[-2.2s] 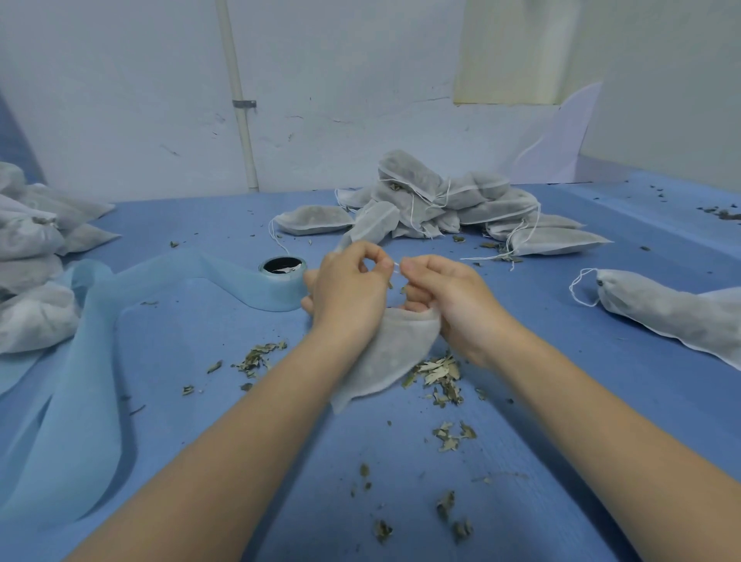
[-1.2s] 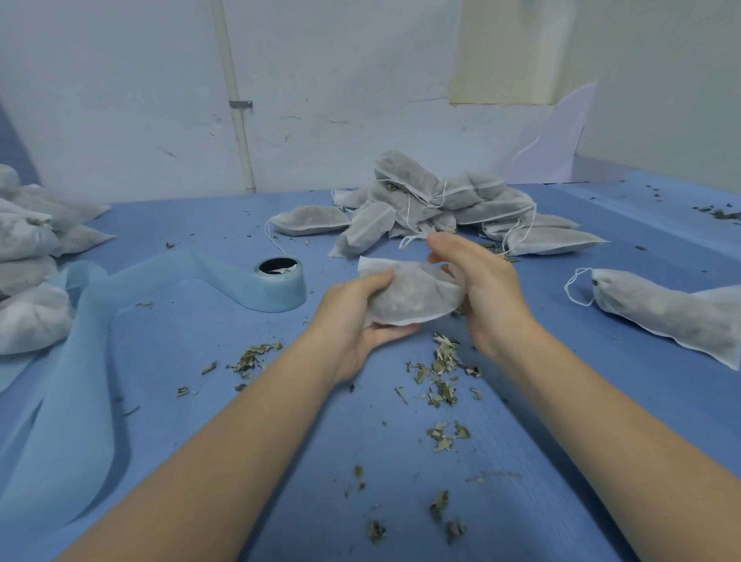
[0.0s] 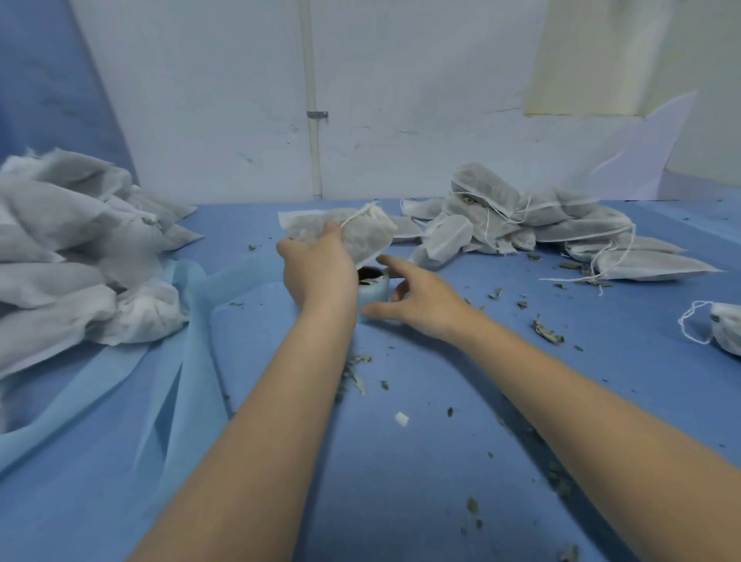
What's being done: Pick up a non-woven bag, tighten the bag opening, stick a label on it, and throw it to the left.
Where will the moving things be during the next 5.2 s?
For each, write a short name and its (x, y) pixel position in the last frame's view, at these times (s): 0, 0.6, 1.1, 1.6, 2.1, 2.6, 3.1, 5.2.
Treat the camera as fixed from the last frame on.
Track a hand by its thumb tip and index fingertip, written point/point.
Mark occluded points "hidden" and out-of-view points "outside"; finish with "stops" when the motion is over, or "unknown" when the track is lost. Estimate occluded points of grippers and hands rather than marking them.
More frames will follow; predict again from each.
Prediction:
white non-woven drawstring bag: (342, 232) (345, 251) (354, 251) (357, 251) (372, 233) (428, 246) (445, 259) hidden
white non-woven drawstring bag: (727, 328) (727, 328) (727, 328) (727, 328) (727, 328) (727, 328) (727, 328) outside
small white barcode label: hidden (375, 298) (378, 303) (379, 305) (392, 277) (442, 247) (455, 265) hidden
left hand: (327, 221)/(309, 233) (333, 240)/(317, 251) (337, 239)/(319, 252) (341, 239)/(323, 253) (361, 217)/(347, 223) (428, 241)/(427, 226) (452, 289)/(441, 253) unknown
right hand: (358, 307)/(372, 253) (357, 311)/(385, 266) (384, 295)/(384, 288) (383, 295)/(394, 305) (384, 285)/(400, 278) (432, 248)/(451, 241) (449, 230)/(451, 232) (703, 262)/(699, 253)

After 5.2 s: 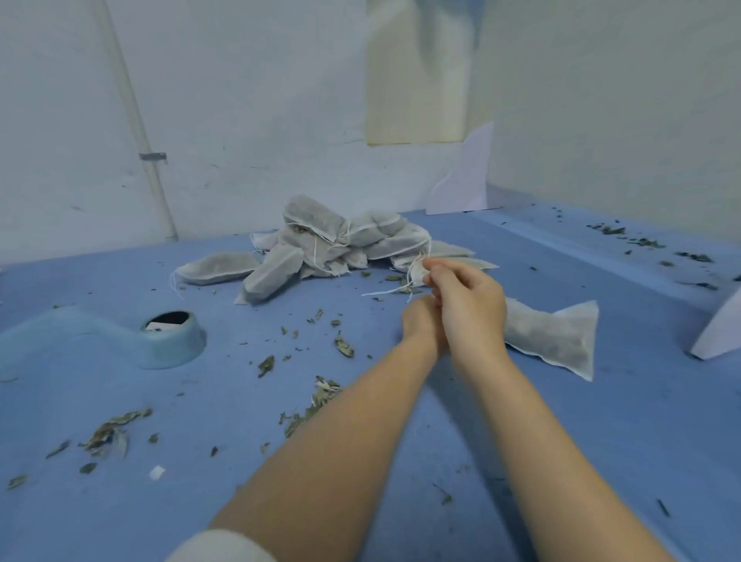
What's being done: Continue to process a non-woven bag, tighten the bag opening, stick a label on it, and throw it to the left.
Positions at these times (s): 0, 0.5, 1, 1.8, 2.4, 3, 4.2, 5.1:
white non-woven drawstring bag: (538, 333) (508, 322) (368, 277) (196, 372) (197, 391) (195, 396) (187, 392) (181, 400)
right hand: (433, 269)/(419, 263) (431, 281)/(416, 310) (378, 279)/(368, 292) (343, 305)/(341, 338) (356, 311)/(350, 305) (332, 339)/(301, 300) (321, 331)/(321, 334) (319, 328)/(310, 333)

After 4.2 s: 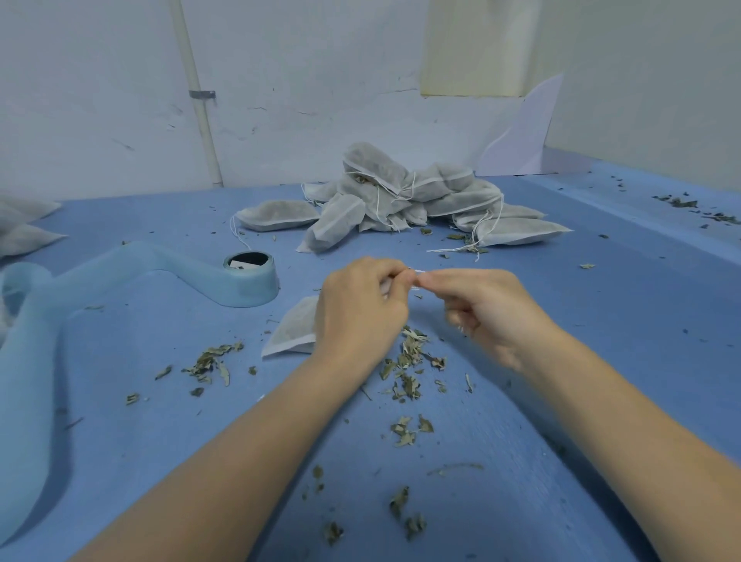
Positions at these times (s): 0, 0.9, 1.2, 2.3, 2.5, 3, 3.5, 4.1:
white non-woven drawstring bag: (299, 326) (302, 330) (300, 331) (392, 346) (416, 316) (408, 294) (360, 285) (210, 236)
left hand: (410, 264)/(412, 274) (400, 270)/(411, 262) (415, 263)/(414, 258) (377, 220)/(386, 230) (415, 243)/(393, 248) (398, 266)/(399, 280) (366, 264)/(361, 269) (191, 239)/(187, 240)
right hand: (415, 278)/(412, 282) (415, 274)/(409, 279) (419, 271)/(419, 278) (404, 247)/(409, 255) (447, 239)/(452, 246) (418, 256)/(423, 257) (372, 256)/(368, 257) (253, 298)/(256, 232)

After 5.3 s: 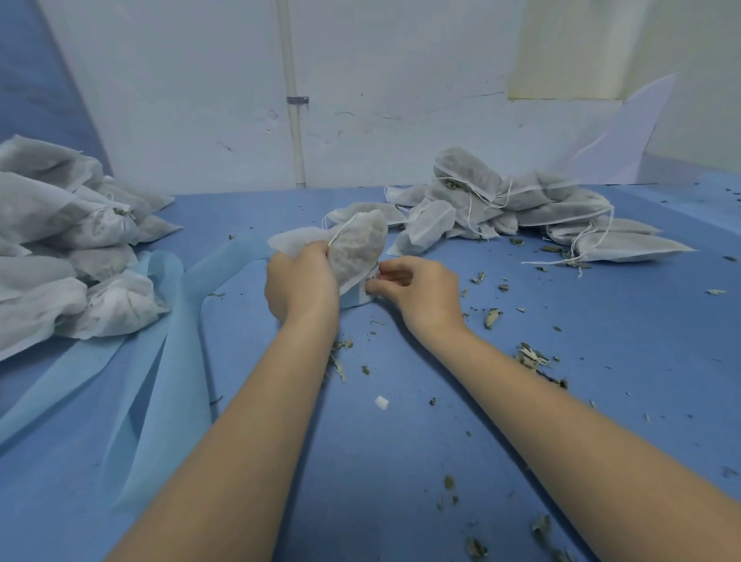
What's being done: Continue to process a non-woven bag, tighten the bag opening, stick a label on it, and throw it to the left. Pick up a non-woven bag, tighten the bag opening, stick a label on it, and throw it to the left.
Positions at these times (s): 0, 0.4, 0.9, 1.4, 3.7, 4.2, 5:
white non-woven drawstring bag: (342, 247) (343, 248) (339, 245) (354, 221) hidden hidden hidden
white non-woven drawstring bag: (630, 247) (630, 247) (630, 247) (630, 247) (630, 247) (649, 244) (567, 232)
small white barcode label: (370, 286) (371, 287) (351, 310) (386, 234) hidden hidden hidden
left hand: (317, 246)/(312, 258) (316, 243)/(311, 256) (315, 244)/(308, 257) (368, 211)/(356, 205) unknown
right hand: (367, 285)/(376, 268) (369, 283)/(375, 276) (348, 322)/(359, 316) (377, 231)/(397, 228) (419, 175)/(422, 178) (600, 251)/(580, 238) (579, 223)/(602, 207)

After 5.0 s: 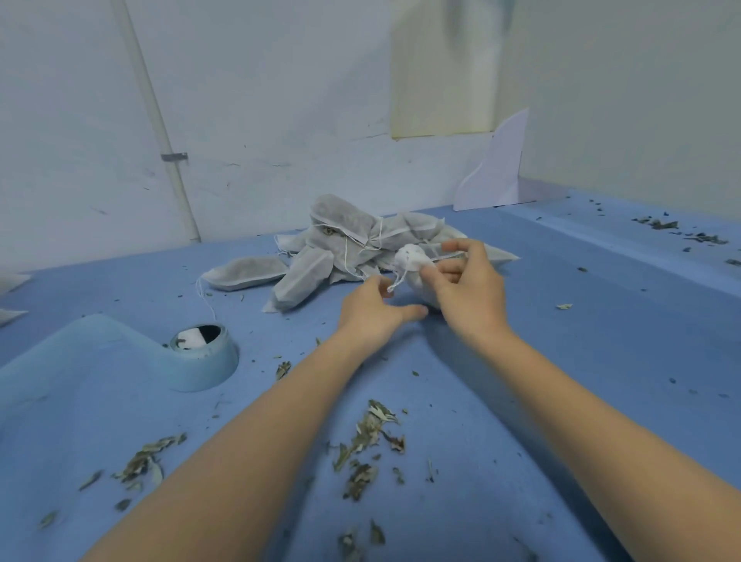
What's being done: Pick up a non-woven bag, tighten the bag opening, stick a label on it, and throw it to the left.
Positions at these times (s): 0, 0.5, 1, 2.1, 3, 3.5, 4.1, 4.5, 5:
white non-woven drawstring bag: (426, 270) (288, 285) (266, 332) (214, 453) (139, 461) (129, 469) (132, 467) (121, 461) (122, 464)
left hand: (426, 306)/(398, 283) (313, 305)/(288, 257) (293, 324)/(288, 266) (309, 344)/(301, 360) (277, 338)/(281, 344) (271, 335)/(286, 352) (280, 345)/(295, 361) (277, 350)/(282, 357) (268, 348)/(273, 343)
right hand: (423, 264)/(440, 247) (334, 284)/(323, 277) (317, 331)/(301, 314) (317, 328)/(330, 358) (305, 345)/(280, 294) (295, 375)/(233, 334) (289, 358)/(287, 368) (289, 353)/(288, 368) (291, 356)/(277, 367)

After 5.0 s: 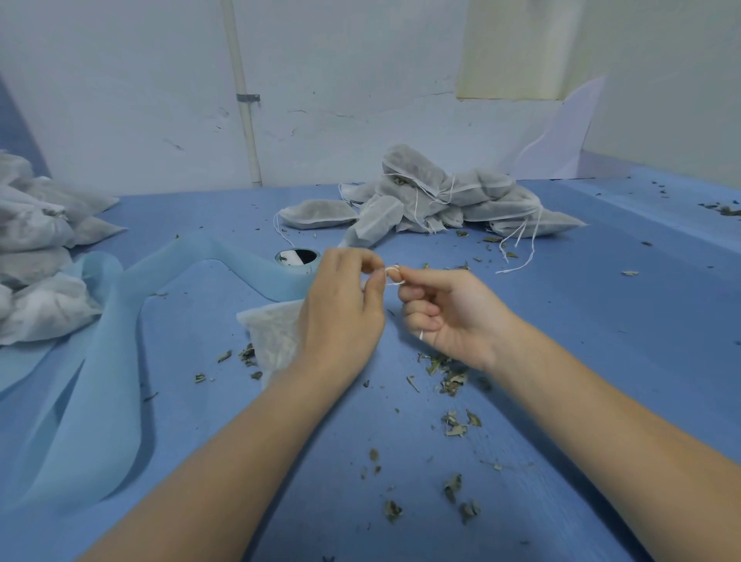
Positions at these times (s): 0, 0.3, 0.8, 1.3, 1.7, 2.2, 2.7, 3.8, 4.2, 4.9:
white non-woven drawstring bag: (276, 334) (275, 336) (282, 337) (380, 361) (395, 342) (401, 296) (384, 291) (269, 245) (276, 242) (277, 247)
left hand: (376, 265)/(379, 263) (387, 265)/(386, 262) (386, 248)/(392, 257) (358, 233)/(364, 238) (366, 239)/(366, 242) (393, 267)/(403, 277) (386, 268)/(395, 270) (251, 229)/(240, 237) (259, 230)/(251, 233) (258, 230)/(235, 236)
right hand: (394, 276)/(387, 280) (398, 271)/(394, 275) (395, 251)/(392, 265) (384, 241)/(396, 260) (402, 235)/(405, 239) (421, 225)/(421, 227) (398, 262)/(398, 267) (279, 292)/(302, 261) (281, 298)/(303, 251) (307, 282)/(316, 270)

